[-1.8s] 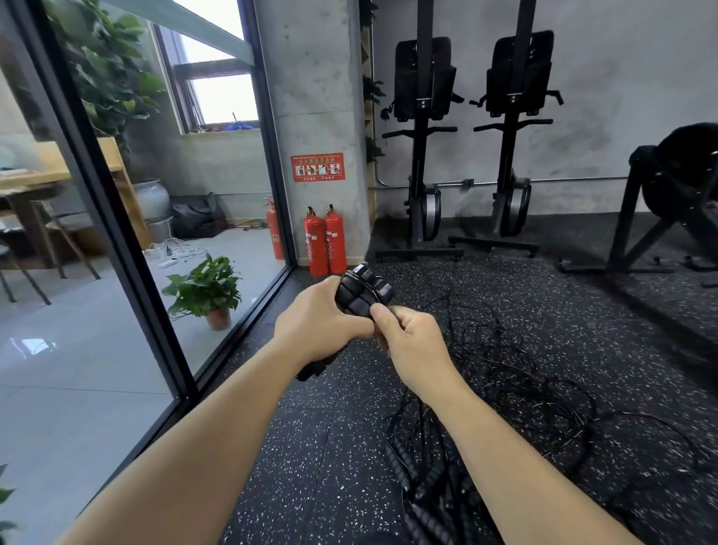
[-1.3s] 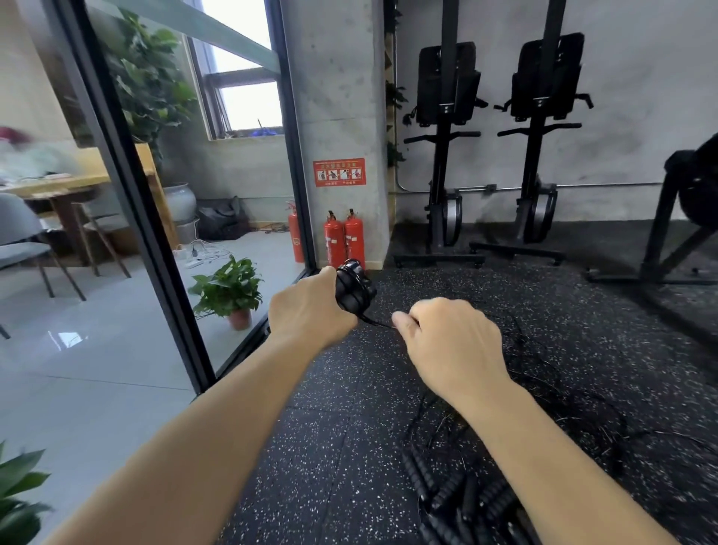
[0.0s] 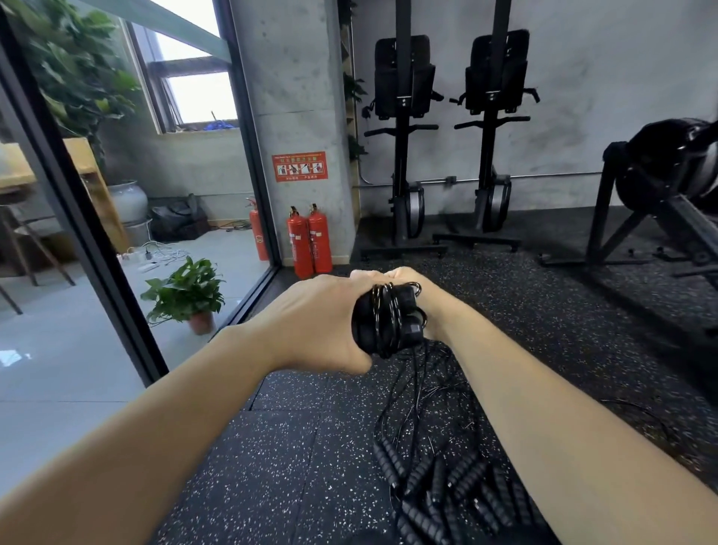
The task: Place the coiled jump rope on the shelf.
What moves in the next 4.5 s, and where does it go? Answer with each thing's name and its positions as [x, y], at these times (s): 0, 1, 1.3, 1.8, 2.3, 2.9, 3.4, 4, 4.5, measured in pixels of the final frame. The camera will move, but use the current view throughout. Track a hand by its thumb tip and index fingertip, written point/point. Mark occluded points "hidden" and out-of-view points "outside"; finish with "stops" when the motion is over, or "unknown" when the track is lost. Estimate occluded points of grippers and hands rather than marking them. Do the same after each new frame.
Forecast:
black jump rope with foam handles: [384, 320] [313, 268] [321, 276] [393, 322] [397, 329] [374, 269] [317, 241] [277, 230] [281, 222]
left hand: [366, 358]/[385, 303] [330, 294]/[311, 289] [324, 295]/[301, 284] [370, 342]/[357, 316] [384, 363]/[393, 319] [378, 313]/[369, 292] [330, 268]/[313, 264] [292, 255]/[278, 262] [292, 245]/[269, 239]
right hand: [359, 283]/[385, 304] [360, 325]/[359, 344] [355, 310]/[373, 337] [345, 250]/[395, 275] [369, 272]/[402, 309] [381, 276]/[363, 310] [378, 324]/[372, 329] [390, 324]/[380, 324] [391, 327]/[410, 373]

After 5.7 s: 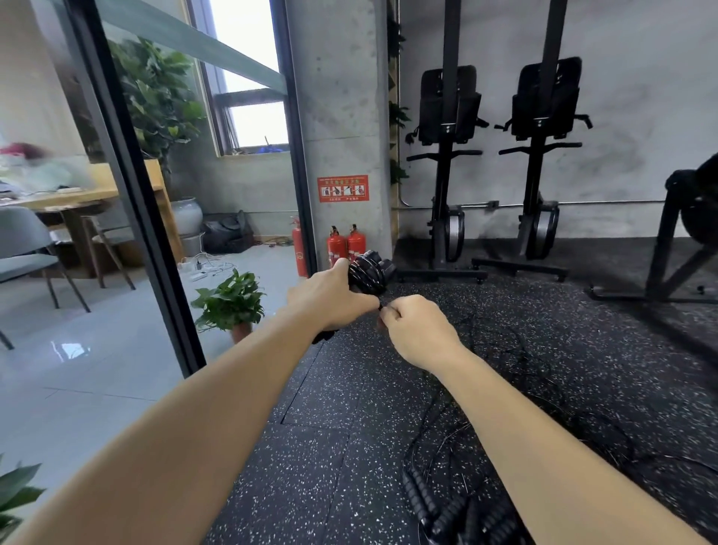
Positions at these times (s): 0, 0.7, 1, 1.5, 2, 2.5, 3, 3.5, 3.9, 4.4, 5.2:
black jump rope with foam handles: [365, 276] [372, 290] [402, 330] [441, 355] [465, 338] [409, 291] [417, 321] [470, 383] [507, 358] [464, 347] [443, 365]
left hand: [374, 300]/[349, 279] [375, 313]/[347, 294] [388, 351]/[380, 315] [407, 385]/[415, 340] [434, 383]/[433, 348] [422, 327]/[397, 312] [413, 347]/[389, 326] [428, 403]/[424, 360] [474, 400]/[476, 360] [471, 386]/[451, 378] [454, 405]/[437, 396]
right hand: [384, 305]/[391, 332] [398, 300]/[426, 325] [395, 254]/[435, 279] [417, 284]/[471, 303] [464, 325]/[465, 335] [446, 344]/[446, 388] [428, 297]/[477, 339] [422, 295]/[490, 316] [481, 302]/[494, 347] [465, 373]/[457, 374] [443, 382]/[434, 383]

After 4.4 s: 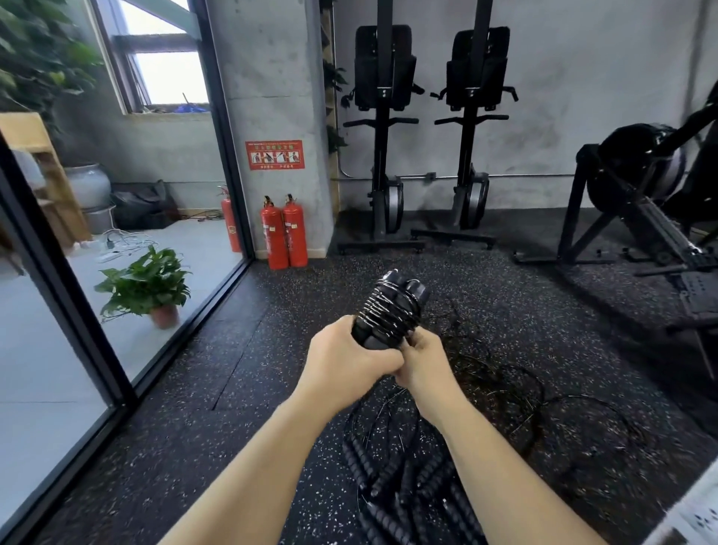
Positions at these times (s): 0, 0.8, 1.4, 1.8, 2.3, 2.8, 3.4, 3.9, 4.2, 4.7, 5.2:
black jump rope with foam handles: [386, 315] [369, 335] [334, 334] [326, 339] [388, 407] [412, 438] [397, 371] [343, 339] [323, 347] [363, 362] [405, 369]
left hand: [393, 356]/[372, 349] [380, 376]/[364, 368] [344, 366]/[332, 370] [335, 370]/[322, 370] [371, 413]/[367, 391] [369, 432]/[378, 420] [382, 414]/[379, 386] [347, 374]/[346, 369] [332, 378]/[322, 377] [358, 384]/[337, 373] [387, 407]/[383, 368]
right hand: [388, 342]/[379, 345] [369, 353]/[360, 355] [376, 353]/[398, 389] [381, 350]/[413, 384] [386, 350]/[414, 373] [382, 366]/[428, 389] [412, 380]/[409, 385] [387, 380]/[396, 391] [364, 383]/[382, 403] [369, 385]/[383, 406] [395, 370]/[401, 399]

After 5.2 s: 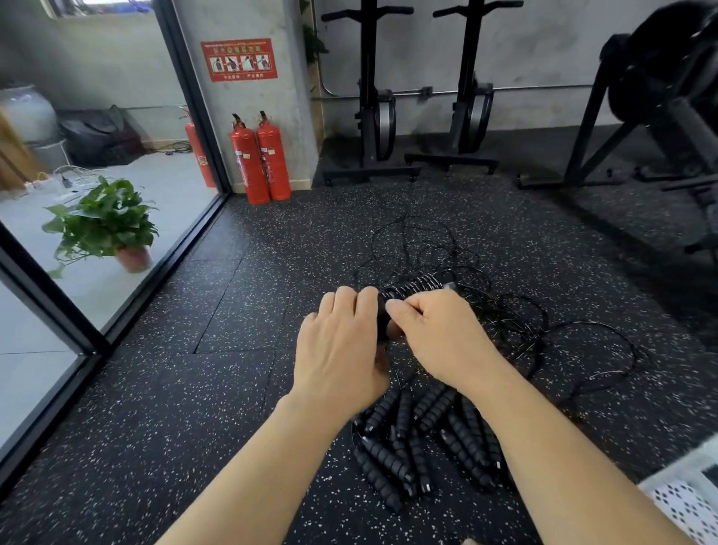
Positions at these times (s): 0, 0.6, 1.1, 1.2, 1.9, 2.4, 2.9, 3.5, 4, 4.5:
black jump rope with foam handles: [404, 296] [392, 267] [391, 263] [383, 262] [358, 266] [357, 266] [352, 259] [359, 265] [359, 270] [357, 274]
left hand: [380, 345]/[374, 296] [368, 315]/[382, 272] [374, 295]/[357, 262] [392, 282]/[394, 287] [359, 309]/[354, 282] [350, 322]/[355, 272] [340, 278]/[356, 272] [347, 282]/[356, 295] [349, 290]/[356, 308] [346, 303]/[359, 301]
right hand: [390, 298]/[399, 335] [398, 275]/[393, 307] [406, 272]/[416, 296] [398, 278]/[402, 297] [377, 307]/[376, 317] [368, 314]/[375, 324] [358, 305]/[364, 305] [363, 315]/[355, 289] [361, 319]/[355, 300] [358, 314]/[349, 300]

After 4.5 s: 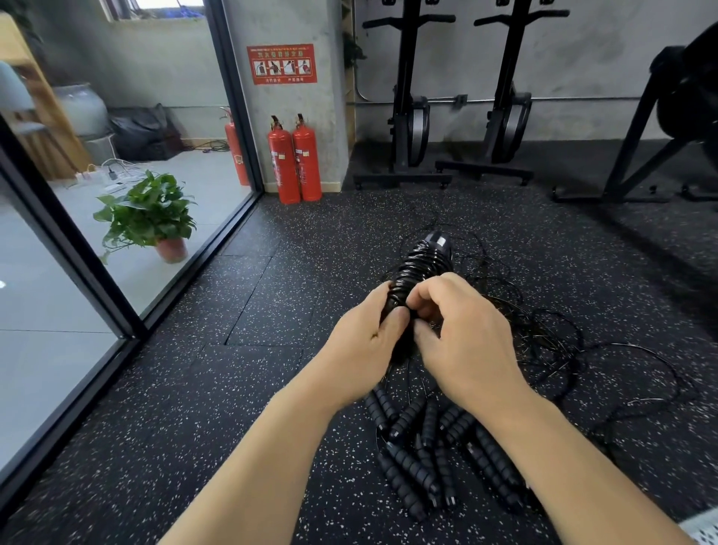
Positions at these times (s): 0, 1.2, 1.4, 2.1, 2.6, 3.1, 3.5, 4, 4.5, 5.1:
black jump rope with foam handles: [415, 279] [405, 289] [403, 289] [401, 288] [423, 289] [419, 286] [403, 290] [426, 293] [636, 329] outside
left hand: [402, 307]/[414, 306] [396, 323]/[412, 312] [394, 320]/[407, 313] [391, 306]/[398, 279] [407, 305]/[407, 270] [405, 301]/[405, 265] [387, 297]/[379, 269] [409, 317]/[414, 289] [546, 379]/[583, 317] outside
right hand: [414, 319]/[407, 305] [409, 306]/[402, 301] [408, 304]/[406, 304] [411, 295]/[411, 292] [427, 287]/[434, 298] [434, 274]/[440, 289] [441, 259]/[439, 274] [428, 294]/[418, 305] [587, 346]/[613, 324] outside

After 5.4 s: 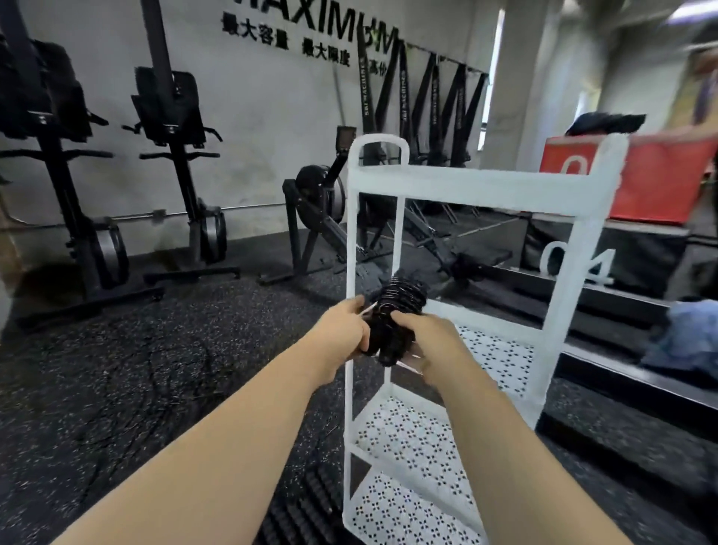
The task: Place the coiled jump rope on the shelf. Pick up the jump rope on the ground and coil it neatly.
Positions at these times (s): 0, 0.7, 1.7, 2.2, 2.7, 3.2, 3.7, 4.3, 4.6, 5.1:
black jump rope with foam handles: [395, 314] [426, 318] [409, 324] [413, 338] hidden hidden hidden hidden hidden hidden
left hand: [357, 349]/[366, 300] [375, 331]/[392, 300] [367, 326]/[382, 298] [192, 382]/[183, 357] [41, 488]/[37, 467] [67, 538]/[59, 533] outside outside outside outside
right hand: [389, 318]/[397, 321] [413, 320]/[424, 325] [413, 309]/[415, 317] [207, 367]/[213, 378] [89, 468]/[86, 472] [87, 515]/[93, 503] [116, 536]/[118, 524] [112, 540]/[115, 530] [102, 538]/[104, 528] [32, 505]/[27, 508]

